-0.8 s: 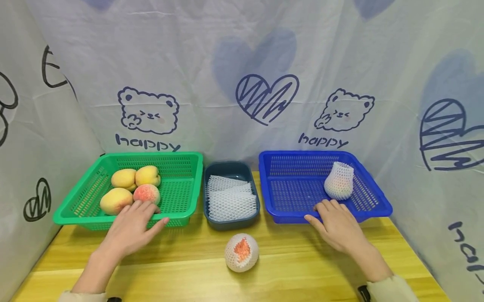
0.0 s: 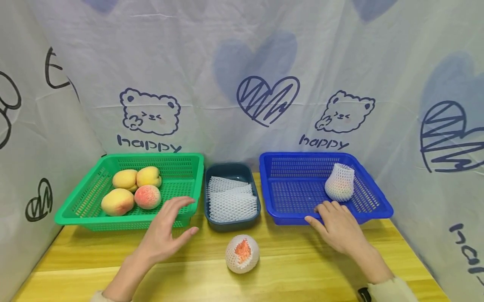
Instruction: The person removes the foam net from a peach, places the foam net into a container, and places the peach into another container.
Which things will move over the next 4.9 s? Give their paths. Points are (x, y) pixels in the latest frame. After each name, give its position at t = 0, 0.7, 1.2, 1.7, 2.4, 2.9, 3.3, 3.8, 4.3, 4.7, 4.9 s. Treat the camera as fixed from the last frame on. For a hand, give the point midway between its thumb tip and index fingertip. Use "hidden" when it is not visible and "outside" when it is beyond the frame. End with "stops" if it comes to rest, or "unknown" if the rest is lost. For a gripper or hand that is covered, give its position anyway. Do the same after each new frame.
pale yellow and red peach: (243, 253) (243, 252) (243, 248) (241, 247) (240, 225) (238, 205) (235, 200) (234, 195) (240, 197) (249, 194) (251, 191)
white foam net: (243, 255) (243, 254) (243, 249) (241, 248) (239, 224) (233, 204) (229, 200) (227, 196) (233, 199) (240, 196) (244, 192)
left hand: (197, 210) (245, 244) (245, 241) (243, 241) (239, 219) (232, 200) (227, 196) (224, 193) (231, 195) (231, 191) (221, 185)
right hand: (307, 214) (307, 214) (306, 214) (306, 213) (306, 212) (305, 212) (297, 195) (257, 186) (244, 186) (255, 184) (259, 183)

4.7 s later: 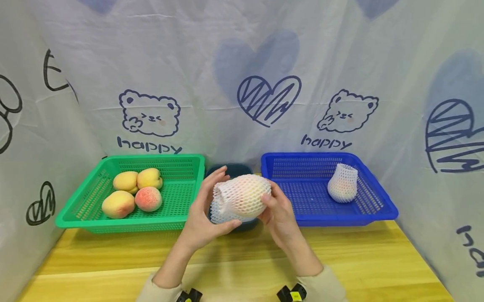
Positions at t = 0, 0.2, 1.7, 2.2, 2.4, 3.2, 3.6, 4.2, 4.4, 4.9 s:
pale yellow and red peach: (250, 196) (253, 193) (236, 205) (233, 205) (233, 205) (222, 201) (195, 187) (174, 170) (174, 167) (172, 176)
white foam net: (241, 198) (245, 194) (231, 208) (230, 207) (231, 207) (248, 200) (258, 188) (227, 202) stops
left hand: (232, 194) (222, 188) (234, 204) (232, 202) (232, 203) (226, 198) (201, 184) (179, 169) (179, 167) (176, 173)
right hand: (256, 185) (260, 185) (240, 196) (242, 196) (243, 196) (258, 190) (267, 185) (237, 188) (237, 192) (233, 199)

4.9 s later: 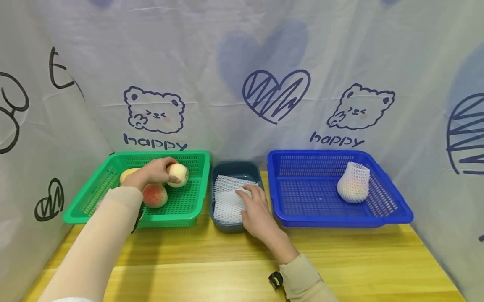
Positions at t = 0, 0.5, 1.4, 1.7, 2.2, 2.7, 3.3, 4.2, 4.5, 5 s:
left hand: (181, 170) (185, 176) (184, 172) (185, 170) (181, 194) (182, 216) stops
right hand: (238, 198) (230, 203) (230, 209) (230, 209) (229, 209) (229, 209) (232, 203) (312, 173) (341, 158) (346, 156)

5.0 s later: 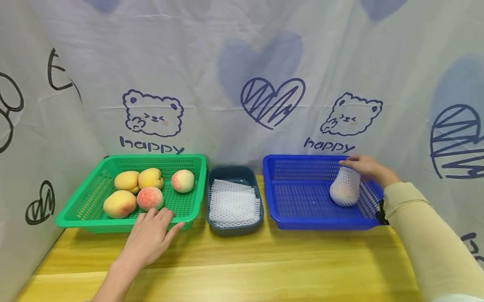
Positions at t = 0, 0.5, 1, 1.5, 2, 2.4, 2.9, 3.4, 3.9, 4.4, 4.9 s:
pale yellow and pink peach: (344, 191) (339, 191) (331, 193) (331, 193) (331, 186) (332, 174) (327, 173) (300, 200) (261, 246) (251, 265) (249, 260)
white foam net: (346, 187) (340, 188) (331, 191) (331, 191) (332, 185) (335, 173) (331, 173) (305, 200) (264, 246) (252, 265) (250, 259)
right hand: (338, 161) (333, 169) (319, 177) (315, 182) (316, 173) (320, 162) (320, 160) (296, 188) (257, 236) (241, 254) (242, 248)

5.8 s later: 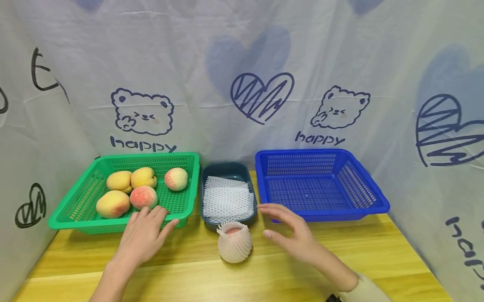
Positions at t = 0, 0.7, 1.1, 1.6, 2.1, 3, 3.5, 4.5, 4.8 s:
pale yellow and pink peach: (235, 245) (235, 245) (235, 245) (235, 245) (235, 245) (236, 244) (236, 246) (236, 229) (233, 209)
white foam net: (234, 242) (234, 242) (234, 242) (234, 242) (234, 242) (236, 241) (237, 244) (234, 227) (227, 205)
left hand: (176, 218) (176, 217) (175, 217) (177, 207) (200, 213) (237, 236) (239, 240) (235, 223) (227, 203)
right hand: (259, 218) (306, 209) (307, 210) (307, 210) (307, 211) (307, 211) (307, 211) (292, 197) (268, 198)

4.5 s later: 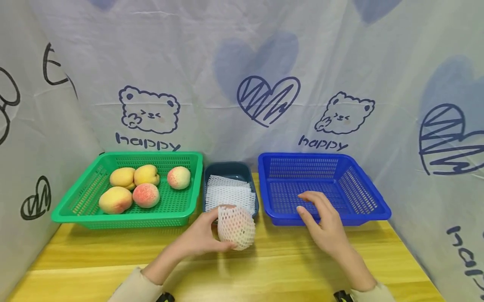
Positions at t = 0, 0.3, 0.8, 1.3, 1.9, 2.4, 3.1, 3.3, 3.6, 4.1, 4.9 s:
pale yellow and pink peach: (237, 230) (236, 209) (238, 199) (243, 202) (247, 203) (243, 207) (242, 208) (241, 209) (235, 212) (232, 213) (227, 212)
white foam net: (236, 227) (230, 206) (229, 196) (234, 198) (238, 199) (234, 207) (233, 208) (230, 209) (227, 213) stops
left hand: (236, 223) (230, 203) (232, 194) (237, 195) (205, 183) (213, 195) (218, 203) (221, 204) (224, 205) stops
right hand: (294, 200) (271, 199) (236, 203) (240, 202) (243, 203) (240, 207) (239, 207) (237, 208) (233, 211) (230, 213) (239, 216)

